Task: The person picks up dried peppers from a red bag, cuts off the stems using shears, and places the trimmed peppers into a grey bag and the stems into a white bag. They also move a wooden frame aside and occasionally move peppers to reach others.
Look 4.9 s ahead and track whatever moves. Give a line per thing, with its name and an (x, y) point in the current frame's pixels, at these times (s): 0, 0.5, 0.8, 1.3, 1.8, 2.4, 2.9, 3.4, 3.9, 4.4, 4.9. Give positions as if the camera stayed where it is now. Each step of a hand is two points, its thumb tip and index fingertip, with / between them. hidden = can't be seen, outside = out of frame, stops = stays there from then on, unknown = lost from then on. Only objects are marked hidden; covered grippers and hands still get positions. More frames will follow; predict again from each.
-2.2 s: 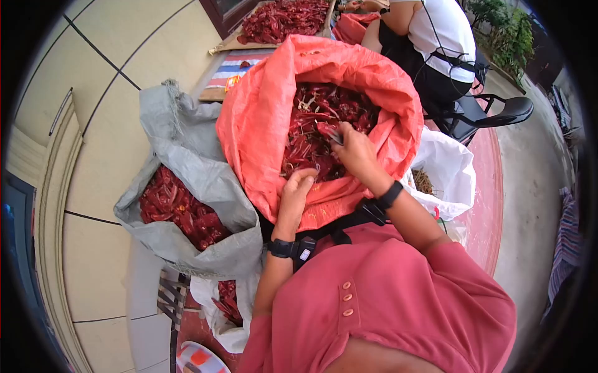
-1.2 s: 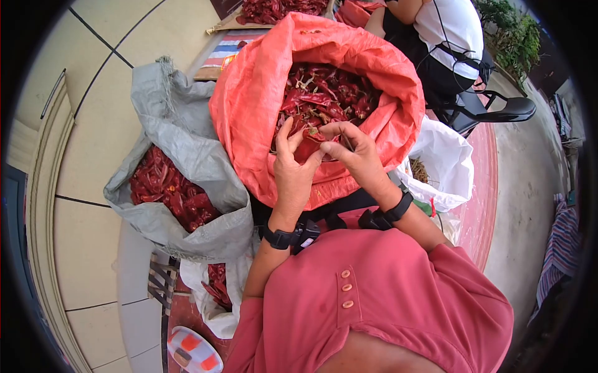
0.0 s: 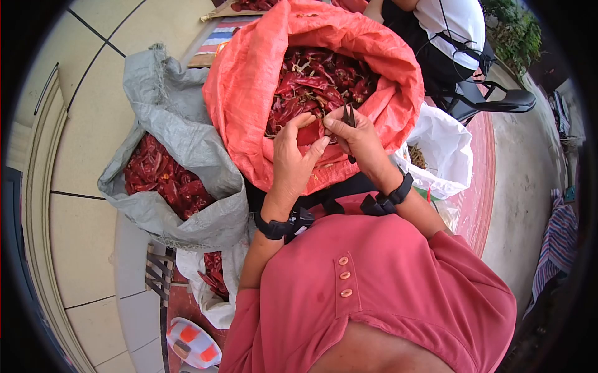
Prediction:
small shears with blue loop: (350, 126) (338, 141) (344, 133) (346, 156) (340, 119) (334, 86) (328, 87) (347, 129) (336, 147) (342, 141) (364, 131)
broad dried red pepper: (309, 133) (312, 140) (315, 144) (318, 149) (247, 172) (161, 205) stops
dried red pepper: hidden hidden hidden hidden hidden (314, 82) (307, 83) (312, 135) (313, 140) (320, 141) (331, 161)
left hand: (324, 136)/(313, 119) (323, 139)/(320, 132) (324, 147)/(316, 148) (326, 159)/(318, 154) (259, 166)/(255, 153) (307, 173)/(312, 165) (306, 159)/(304, 141) (326, 143)/(311, 114) (328, 141)/(323, 133) (327, 144)/(321, 139) (336, 165)/(338, 174)
right hand: (329, 120)/(329, 122) (321, 134)/(324, 129) (324, 127)/(327, 133) (331, 135)/(327, 140) (418, 98)/(417, 96) (336, 87)/(331, 78) (316, 93)/(325, 86) (324, 132)/(317, 122) (320, 133)/(324, 131) (329, 119)/(326, 127) (361, 99)/(354, 106)

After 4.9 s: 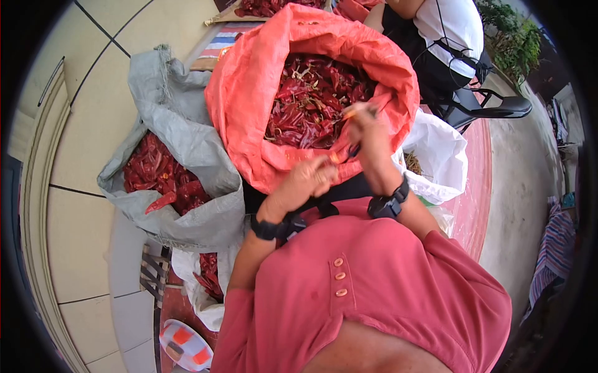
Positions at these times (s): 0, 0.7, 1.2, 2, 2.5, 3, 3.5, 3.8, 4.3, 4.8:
small shears with blue loop: (360, 135) (434, 126) (353, 90) (354, 92) (350, 133) (344, 118) (329, 144) (340, 131) (371, 125) (421, 121)
dried red pepper: (327, 163) (168, 199) hidden hidden hidden hidden hidden hidden hidden hidden
dried red pepper: hidden hidden hidden (317, 96) (324, 111) (305, 125) (313, 138) (317, 145) (311, 155) hidden
left hand: (332, 166)/(334, 175) (177, 212)/(165, 197) (174, 196)/(172, 184) (308, 131)/(300, 103) (308, 125)/(273, 91) (309, 136)/(307, 107) (322, 141)/(321, 127) (326, 147)/(317, 145) (315, 152)/(310, 147) (203, 161)/(187, 150)
right hand: (358, 104)/(351, 111) (429, 119)/(428, 113) (350, 95)/(352, 84) (332, 99)/(334, 95) (342, 105)/(339, 107) (318, 125)/(317, 113) (318, 137)/(317, 131) (323, 123)/(324, 134) (364, 99)/(360, 110) (411, 119)/(413, 110)

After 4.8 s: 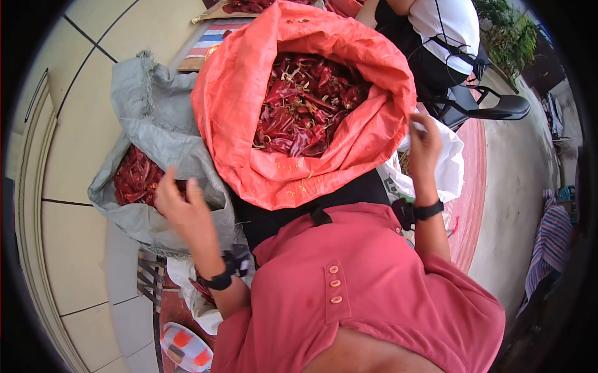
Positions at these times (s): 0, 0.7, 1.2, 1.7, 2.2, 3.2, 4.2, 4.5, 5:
small shears with blue loop: (418, 128) (340, 91) (335, 144) (338, 122) (323, 138) (383, 109) (316, 123) (346, 111) (352, 128)
dried red pepper: hidden hidden (300, 123) (298, 133) (308, 142) (159, 182) hidden hidden hidden
dried red pepper: hidden hidden hidden hidden hidden hidden hidden (314, 112) (310, 136)
left hand: (189, 179)/(171, 168) (304, 173)/(309, 167) (314, 137)/(292, 99) (313, 137)/(309, 120) (312, 142)/(306, 136) (168, 179)/(155, 168) (293, 157)/(291, 140) (299, 146)/(288, 119) (315, 143)/(305, 121)
right hand: (408, 125)/(410, 115) (331, 95)/(335, 88) (317, 129)/(311, 129) (310, 117)/(307, 111) (307, 132)/(308, 129) (370, 106)/(371, 97) (314, 130)/(313, 108) (332, 120)/(330, 105) (328, 135)/(326, 120)

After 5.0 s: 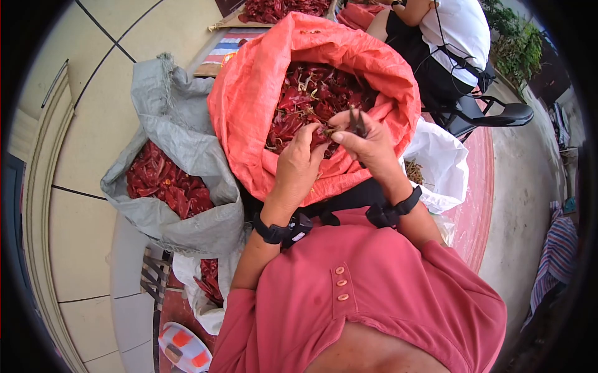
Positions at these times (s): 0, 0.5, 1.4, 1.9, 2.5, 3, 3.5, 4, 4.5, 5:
small shears with blue loop: (358, 129) (335, 142) (340, 152) (352, 138) (445, 137) (327, 145) (333, 153) (326, 168) (347, 139) (354, 153)
dried red pepper: (320, 136) (314, 137) (317, 149) (323, 151) (275, 165) hidden hidden hidden hidden hidden
mottled dried red pepper: hidden hidden hidden hidden hidden (315, 138) (305, 135) (305, 140) (267, 141) hidden
left hand: (324, 144)/(315, 123) (324, 143)/(311, 124) (323, 154)/(320, 146) (331, 156)/(332, 140) (286, 167)/(285, 153) (231, 163)/(221, 146) (294, 132)/(305, 126) (296, 134)/(304, 133) (258, 142)/(265, 130) (242, 158)/(239, 147)
right hand: (336, 135)/(334, 122) (320, 133)/(325, 131) (329, 134)/(325, 138) (335, 132)/(333, 143) (437, 128)/(440, 129) (328, 151)/(330, 139) (324, 150)/(324, 142) (317, 167)/(315, 158) (347, 140)/(346, 130) (354, 154)/(360, 153)

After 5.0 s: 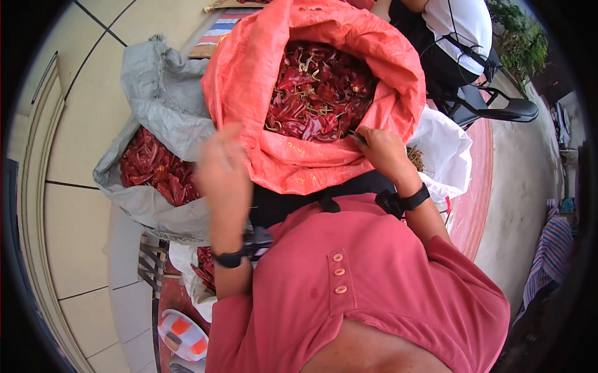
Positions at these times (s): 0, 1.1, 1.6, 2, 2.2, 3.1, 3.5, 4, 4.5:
small shears with blue loop: (358, 138) (344, 118) (345, 120) (338, 122) (337, 122) (346, 140) (454, 122) (345, 132) (373, 128)
long pale pepper stem: hidden (309, 102) (328, 104) (327, 103) (325, 105) (329, 110) (454, 99) hidden hidden
left hand: (238, 144)/(235, 131) (319, 126)/(318, 119) (314, 125)/(319, 119) (300, 120)/(305, 121) (301, 120)/(304, 121) (310, 130)/(312, 129) (180, 155)/(178, 151) (309, 138)/(311, 133) (326, 133)/(322, 130)
right hand: (357, 139)/(363, 138) (324, 121)/(321, 118) (324, 118)/(324, 118) (320, 115)/(321, 118) (318, 117)/(319, 120) (334, 118)/(329, 128) (446, 108)/(449, 105) (348, 135)/(348, 127) (358, 129)/(356, 122)

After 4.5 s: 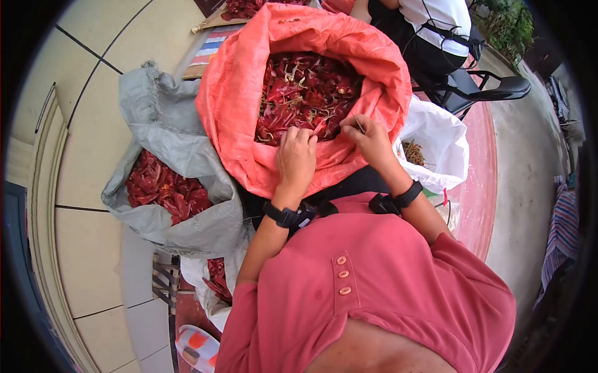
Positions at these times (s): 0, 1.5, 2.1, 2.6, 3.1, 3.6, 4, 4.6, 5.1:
small shears with blue loop: (360, 127) (329, 140) (320, 148) (321, 150) (321, 154) (322, 156) (318, 157) (309, 160) (305, 157)
small dried red pepper: hidden (293, 141) (295, 145) (299, 148) (302, 152) (305, 152) (308, 161) (296, 159) (294, 156)
left hand: (315, 137)/(310, 135) (293, 142)/(291, 128) (295, 148)/(297, 134) (296, 151)/(298, 140) (299, 155)/(302, 144) (304, 157)/(306, 148) (304, 163)/(309, 156) (287, 158)/(300, 156) (291, 160)/(295, 158)
right hand: (345, 129)/(343, 123) (320, 147)/(323, 139) (312, 157)/(315, 148) (312, 159)/(318, 155) (312, 162)/(319, 158) (313, 162)/(316, 157) (343, 118)/(339, 134) (301, 170)/(307, 160) (294, 167)/(308, 159)

